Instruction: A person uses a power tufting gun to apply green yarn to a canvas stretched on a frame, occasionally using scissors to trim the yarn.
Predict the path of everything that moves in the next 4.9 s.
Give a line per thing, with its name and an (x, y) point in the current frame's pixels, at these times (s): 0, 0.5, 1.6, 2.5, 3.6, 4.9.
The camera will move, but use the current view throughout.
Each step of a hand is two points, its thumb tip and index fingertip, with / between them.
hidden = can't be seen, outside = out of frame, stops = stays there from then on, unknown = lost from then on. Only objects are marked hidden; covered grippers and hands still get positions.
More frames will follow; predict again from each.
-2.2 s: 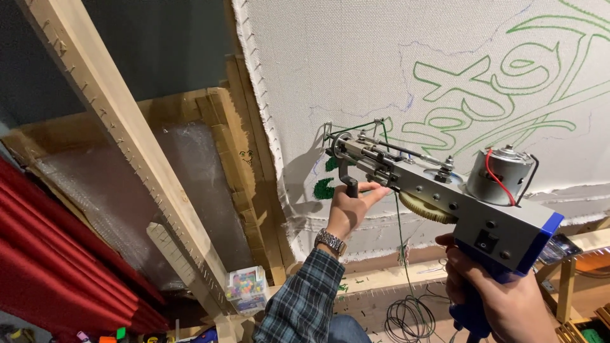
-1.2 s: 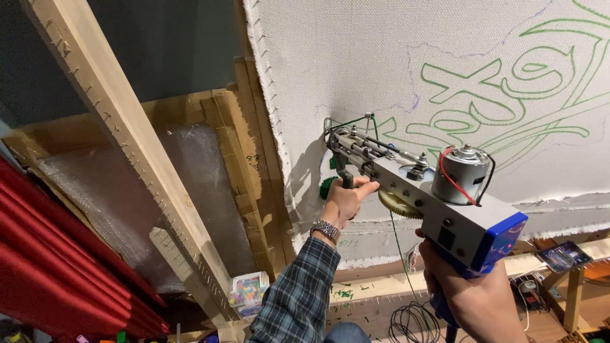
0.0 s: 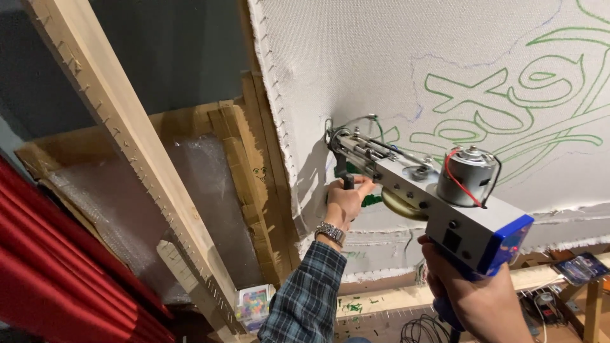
grey and blue tufting gun: (437, 200) (438, 201) (502, 223) (512, 233) (481, 222) (443, 197)
left hand: (369, 184)/(371, 186) (375, 184)/(372, 181) (414, 214)/(422, 208) (418, 225)/(425, 225) (404, 222)/(409, 212) (381, 182)/(380, 183)
right hand: (428, 248)/(423, 244) (429, 249)/(424, 245) (504, 280)/(489, 261) (514, 290)/(494, 271) (488, 278)/(469, 258) (438, 246)/(433, 244)

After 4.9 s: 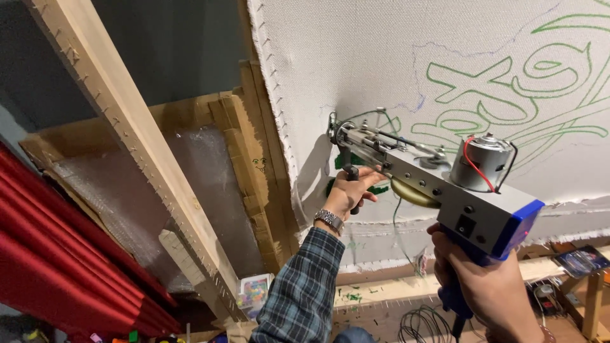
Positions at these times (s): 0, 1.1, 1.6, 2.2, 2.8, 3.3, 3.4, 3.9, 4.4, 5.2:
grey and blue tufting gun: (444, 189) (511, 214) (504, 221) (520, 227) (524, 230) (527, 231) (526, 231) (524, 231) (516, 232) (494, 222)
left hand: (382, 174)/(382, 174) (419, 198)/(427, 198) (416, 205)/(400, 210) (342, 145)/(339, 145) (345, 144)/(340, 144) (347, 163)/(348, 164) (353, 162)/(348, 162) (359, 179)/(361, 184) (340, 147)/(341, 147) (407, 207)/(395, 193)
right hand: (437, 236)/(433, 235) (509, 272)/(490, 251) (502, 277)/(488, 259) (519, 283)/(501, 263) (523, 287)/(504, 265) (526, 288)/(508, 267) (525, 288)/(506, 268) (524, 288)/(503, 268) (519, 292)/(497, 266) (501, 282)/(483, 264)

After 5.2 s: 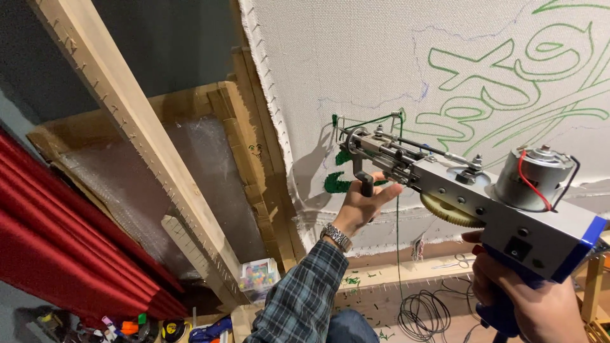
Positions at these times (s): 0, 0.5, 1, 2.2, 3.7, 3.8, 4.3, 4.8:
grey and blue tufting gun: (480, 199) (473, 197) (470, 195) (436, 180) (463, 178) (475, 184) (504, 198) (482, 198)
left hand: (398, 187)/(388, 175) (399, 186)/(396, 185) (399, 189)/(395, 189) (382, 169)/(381, 170) (388, 181)/(391, 163) (393, 185)/(405, 177) (409, 193)/(419, 185) (404, 196)/(411, 192)
right hand: (482, 255)/(468, 239) (473, 252)/(461, 238) (467, 253)/(454, 239) (425, 227)/(423, 221) (460, 236)/(450, 220) (476, 256)/(467, 233) (498, 257)/(482, 237) (483, 257)/(469, 241)

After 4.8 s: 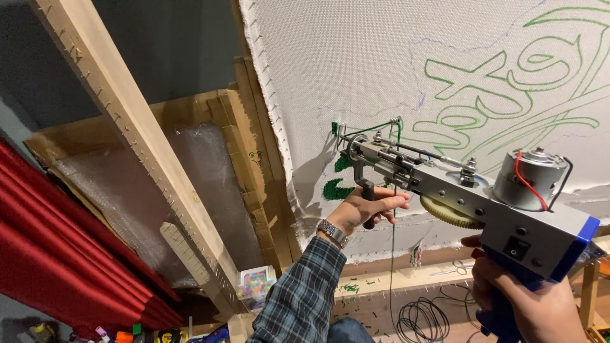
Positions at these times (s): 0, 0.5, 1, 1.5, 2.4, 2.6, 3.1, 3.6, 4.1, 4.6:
grey and blue tufting gun: (478, 203) (469, 200) (449, 196) (438, 192) (432, 179) (432, 179) (437, 176) (482, 200) (504, 206) (501, 204)
left hand: (402, 201)/(409, 198) (399, 198)/(406, 194) (393, 186)/(395, 190) (381, 178)/(377, 184) (376, 166)/(380, 175) (374, 166)/(375, 172) (376, 158)/(381, 166) (399, 179)/(393, 162) (411, 183)/(413, 192) (410, 192)/(414, 196)
right hand: (481, 261)/(467, 245) (471, 256)/(460, 242) (448, 247)/(445, 235) (434, 243)/(427, 230) (426, 224)/(420, 216) (425, 227)/(423, 223) (430, 226)/(424, 216) (477, 257)/(465, 240) (498, 264)/(481, 246) (500, 265)/(481, 246)

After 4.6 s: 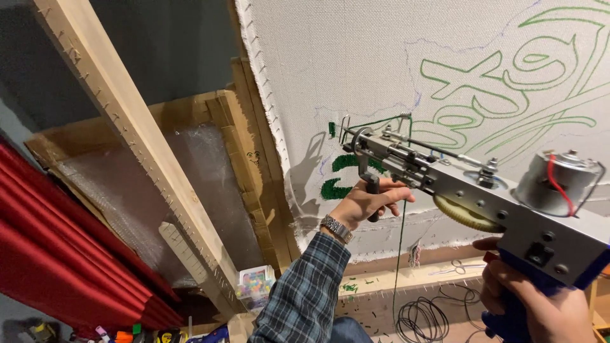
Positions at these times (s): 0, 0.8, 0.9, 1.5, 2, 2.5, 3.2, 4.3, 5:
grey and blue tufting gun: (496, 203) (468, 196) (467, 194) (434, 183) (434, 179) (437, 171) (496, 199) (520, 224) (514, 228)
left hand: (406, 192)/(411, 196) (402, 197)/(407, 194) (402, 195)/(406, 194) (384, 176)/(378, 180) (383, 170)/(380, 173) (385, 163)/(381, 164) (417, 190)/(421, 195) (335, 132)/(335, 123) (341, 147)/(332, 139)
right hand: (494, 263)/(476, 245) (471, 252)/(458, 241) (467, 247)/(455, 238) (427, 228)/(423, 221) (424, 225)/(424, 221) (430, 220)/(425, 215) (491, 256)/(477, 238) (516, 282)/(504, 260) (509, 286)/(496, 268)

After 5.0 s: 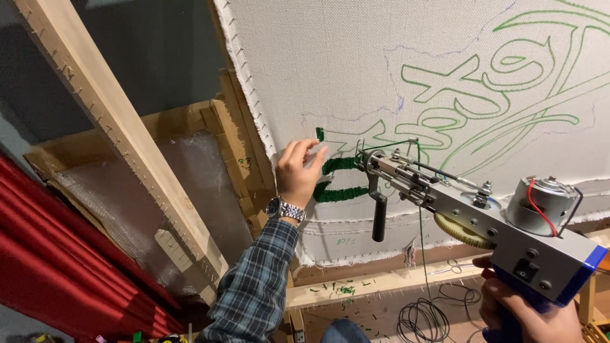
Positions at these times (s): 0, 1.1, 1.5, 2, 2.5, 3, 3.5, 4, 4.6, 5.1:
grey and blue tufting gun: (492, 223) (484, 226) (486, 228) (490, 229) (487, 230) (485, 230) (489, 234) (484, 235) (489, 232) (472, 210)
left hand: (326, 150)/(318, 143) (320, 140)/(319, 135) (323, 146)/(317, 141) (319, 142)/(316, 139) (319, 143)/(315, 136) (322, 143)/(317, 137) (319, 145)/(316, 141) (325, 147)/(317, 138) (336, 189)/(340, 183) (397, 205)/(397, 197)
right hand: (488, 279)/(477, 263) (483, 286)/(474, 269) (484, 287)/(471, 269) (487, 288)/(476, 273) (485, 287)/(473, 274) (484, 288)/(473, 273) (488, 291)/(486, 277) (481, 291)/(470, 280) (488, 291)/(475, 274) (476, 268)/(461, 255)

